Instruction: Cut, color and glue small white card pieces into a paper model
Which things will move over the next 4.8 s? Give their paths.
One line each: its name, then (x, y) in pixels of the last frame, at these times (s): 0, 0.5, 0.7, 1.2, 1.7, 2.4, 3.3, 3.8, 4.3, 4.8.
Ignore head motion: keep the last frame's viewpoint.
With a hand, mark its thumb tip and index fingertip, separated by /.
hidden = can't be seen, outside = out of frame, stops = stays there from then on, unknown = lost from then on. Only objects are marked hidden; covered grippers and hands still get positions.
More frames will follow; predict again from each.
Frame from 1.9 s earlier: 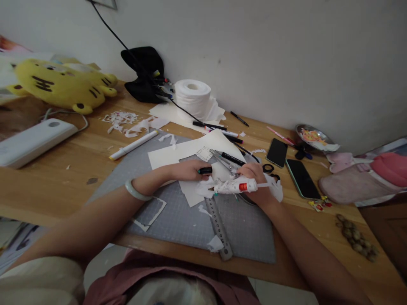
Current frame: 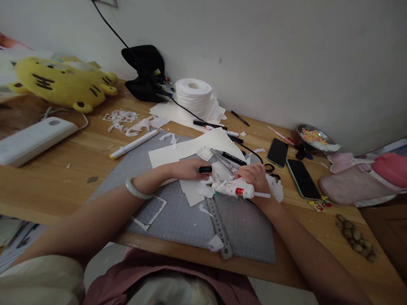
white hot glue gun: (237, 189) (236, 192) (238, 193) (241, 190) (240, 190) (243, 190) (245, 189) (253, 183) (257, 177) (262, 172)
left hand: (209, 179)/(207, 180) (209, 179)/(206, 179) (209, 180)/(206, 180) (208, 180)/(206, 179) (208, 179)/(208, 180) (209, 178)/(209, 180) (209, 178)/(207, 180) (207, 177)/(207, 181) (209, 186)/(207, 184) (208, 189)/(206, 185)
right hand: (238, 176)/(235, 175) (236, 179)/(232, 178) (238, 179)/(232, 179) (240, 177)/(236, 176) (242, 176)/(237, 176) (241, 175)/(237, 176) (242, 177)/(237, 178) (247, 171)/(245, 175) (249, 170)/(250, 172) (253, 167)/(255, 168)

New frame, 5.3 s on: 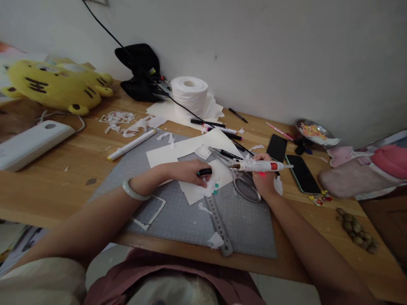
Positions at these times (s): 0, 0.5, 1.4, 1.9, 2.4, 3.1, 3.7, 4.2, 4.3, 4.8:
white hot glue gun: (261, 167) (257, 170) (258, 169) (254, 172) (256, 172) (249, 178) stops
thick black marker: (205, 172) (206, 173) (206, 170) (202, 162) (204, 172) stops
left hand: (207, 187)/(206, 183) (210, 185)/(206, 182) (212, 181)/(207, 180) (205, 180)/(209, 173) (206, 192)/(207, 181) (207, 185)/(206, 182) (207, 187)/(206, 182) (209, 181)/(205, 181) stops
right hand: (251, 163)/(255, 163) (247, 166)/(253, 162) (245, 166)/(255, 160) (242, 170)/(249, 161) (243, 170)/(249, 162) (239, 174)/(241, 165) (238, 174)/(237, 167) (239, 175)/(239, 166) (239, 175)/(240, 166) (241, 174)/(242, 169)

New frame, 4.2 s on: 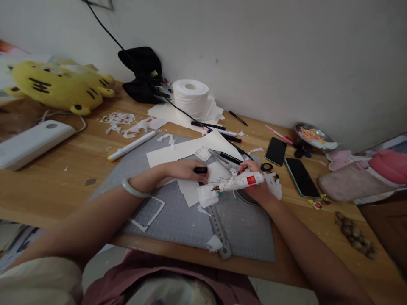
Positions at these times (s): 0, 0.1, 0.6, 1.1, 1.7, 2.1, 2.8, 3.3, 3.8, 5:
left hand: (208, 183)/(205, 182) (209, 183)/(204, 182) (209, 182)/(205, 183) (209, 183)/(206, 183) (206, 175)/(202, 178) (205, 171)/(201, 173) (207, 170)/(202, 173) (208, 171)/(201, 173) (207, 170)/(201, 173) (203, 191)/(207, 175)

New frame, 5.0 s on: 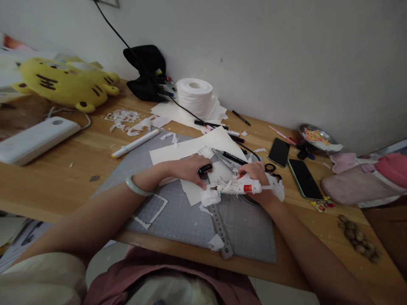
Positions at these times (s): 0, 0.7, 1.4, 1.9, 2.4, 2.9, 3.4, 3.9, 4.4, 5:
white hot glue gun: (242, 186) (249, 185) (246, 191) (242, 185) (250, 184) (246, 185) (242, 185) (244, 189) (246, 182) (245, 186)
left hand: (205, 190)/(210, 174) (206, 191)/(210, 174) (206, 191)/(210, 173) (207, 191)/(210, 174) (206, 191)/(210, 174) (206, 191)/(210, 174) (207, 191)/(210, 174) (206, 191)/(210, 174) (207, 185)/(210, 173) (207, 173)/(209, 174)

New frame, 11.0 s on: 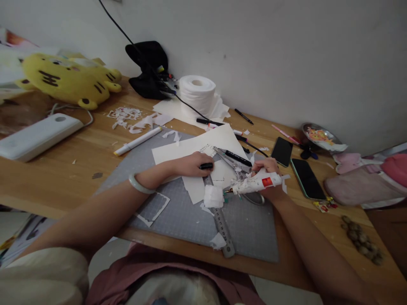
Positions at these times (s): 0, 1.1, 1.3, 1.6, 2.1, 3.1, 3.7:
white hot glue gun: (259, 181) (218, 157) (211, 156) (198, 161) (196, 167) (202, 170) (204, 169)
thick black marker: (206, 166) (153, 116) (108, 91) (124, 192) (193, 225) (200, 226) (201, 224)
left hand: (210, 171)/(211, 173) (142, 108)/(152, 118) (89, 93)/(116, 100) (125, 198)/(138, 201) (193, 228)/(202, 214) (197, 230)/(200, 223) (198, 230)/(200, 221)
right hand: (253, 173)/(254, 166) (229, 157)/(222, 153) (223, 154)/(216, 149) (208, 157)/(205, 150) (205, 164)/(202, 157) (213, 166)/(209, 163) (215, 164)/(210, 161)

